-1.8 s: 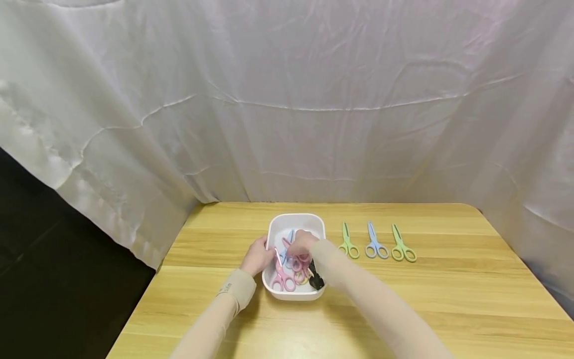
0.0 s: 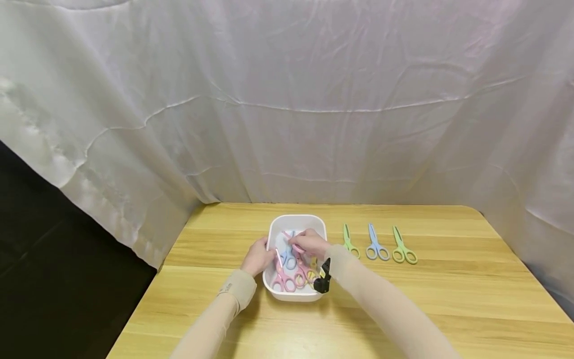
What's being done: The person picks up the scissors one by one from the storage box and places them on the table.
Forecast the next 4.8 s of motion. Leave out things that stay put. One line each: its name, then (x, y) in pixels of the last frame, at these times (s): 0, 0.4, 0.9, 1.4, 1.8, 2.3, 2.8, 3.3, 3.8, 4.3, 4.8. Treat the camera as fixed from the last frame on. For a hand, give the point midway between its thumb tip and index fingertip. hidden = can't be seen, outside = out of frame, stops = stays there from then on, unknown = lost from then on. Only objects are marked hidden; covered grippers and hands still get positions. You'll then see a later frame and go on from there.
pink scissors: (297, 248) (297, 245) (297, 242) (300, 241) (301, 240) (305, 239) (312, 238) (321, 237) (330, 238) (339, 239) (348, 241)
right hand: (292, 247) (291, 244) (291, 241) (292, 239) (294, 236) (300, 234) (308, 230) (316, 229) (325, 228) (334, 230) (343, 232)

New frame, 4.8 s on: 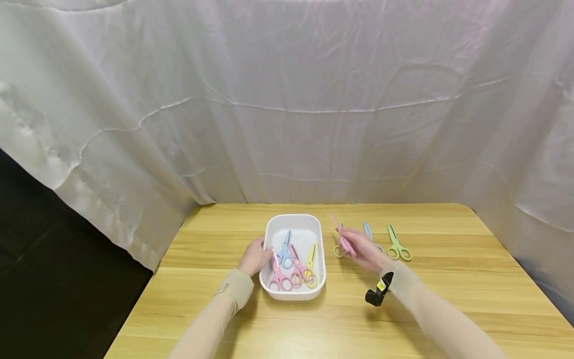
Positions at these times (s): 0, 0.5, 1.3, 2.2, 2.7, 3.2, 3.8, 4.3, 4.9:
pink scissors: (343, 239) (353, 241) (372, 241) (394, 238) (406, 236) (417, 236) (428, 239) stops
right hand: (339, 231) (349, 233) (368, 233) (390, 229) (402, 228) (412, 228) (428, 235) stops

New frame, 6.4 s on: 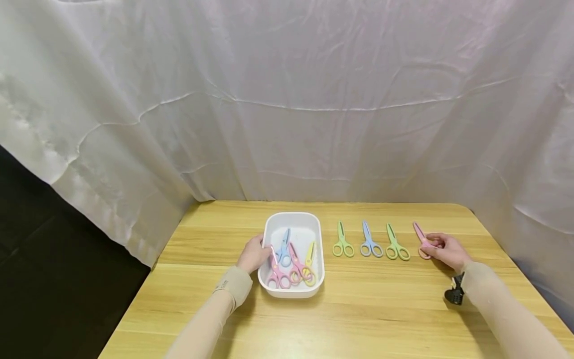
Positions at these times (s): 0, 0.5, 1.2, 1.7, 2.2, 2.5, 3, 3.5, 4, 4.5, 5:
white plastic storage box: (291, 254) (291, 254) (291, 254) (291, 254) (291, 254) (291, 254) (291, 254) (292, 257) (292, 261) (293, 262) (293, 269)
right hand: (426, 243) (426, 242) (428, 239) (425, 228) (385, 215) (359, 215) (320, 225) (302, 242) (294, 250) (289, 251) (285, 264)

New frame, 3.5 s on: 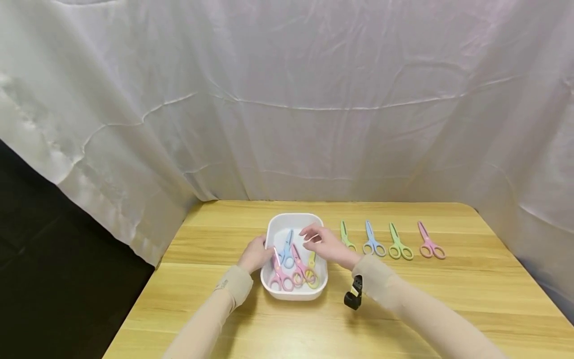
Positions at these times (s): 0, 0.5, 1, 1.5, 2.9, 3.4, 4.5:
pink scissors: (300, 266) (300, 266) (300, 266) (300, 266) (300, 266) (305, 286) (301, 273)
white plastic storage box: (294, 256) (294, 261) (296, 261) (296, 269) stops
right hand: (304, 241) (296, 249) (291, 251) (287, 264) (296, 282) (295, 276) (293, 269)

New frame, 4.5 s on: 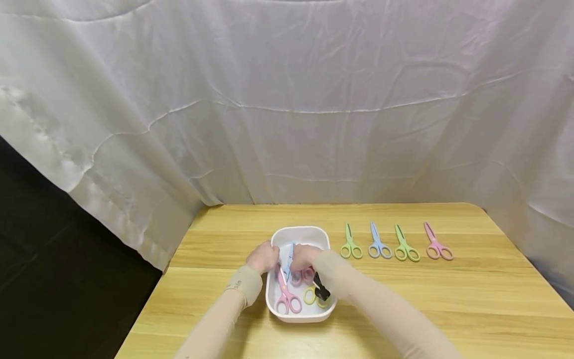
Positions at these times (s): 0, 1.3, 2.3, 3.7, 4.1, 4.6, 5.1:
pink scissors: (300, 271) (300, 269) (300, 264) (307, 245) (315, 243) (330, 246) (341, 256)
right hand: (298, 271) (301, 256) (301, 258) (306, 234) (315, 233) (328, 238) (341, 246)

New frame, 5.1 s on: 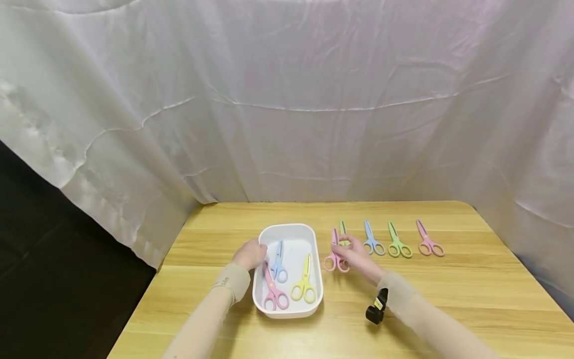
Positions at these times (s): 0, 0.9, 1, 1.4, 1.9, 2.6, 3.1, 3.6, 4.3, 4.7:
pink scissors: (335, 252) (343, 271) (344, 272) (348, 277) (349, 279) (350, 280) (350, 282) (350, 282) (352, 290) (351, 290)
right hand: (335, 244) (343, 263) (343, 265) (345, 270) (347, 272) (349, 277) (355, 283) (353, 281) (354, 289) (353, 289)

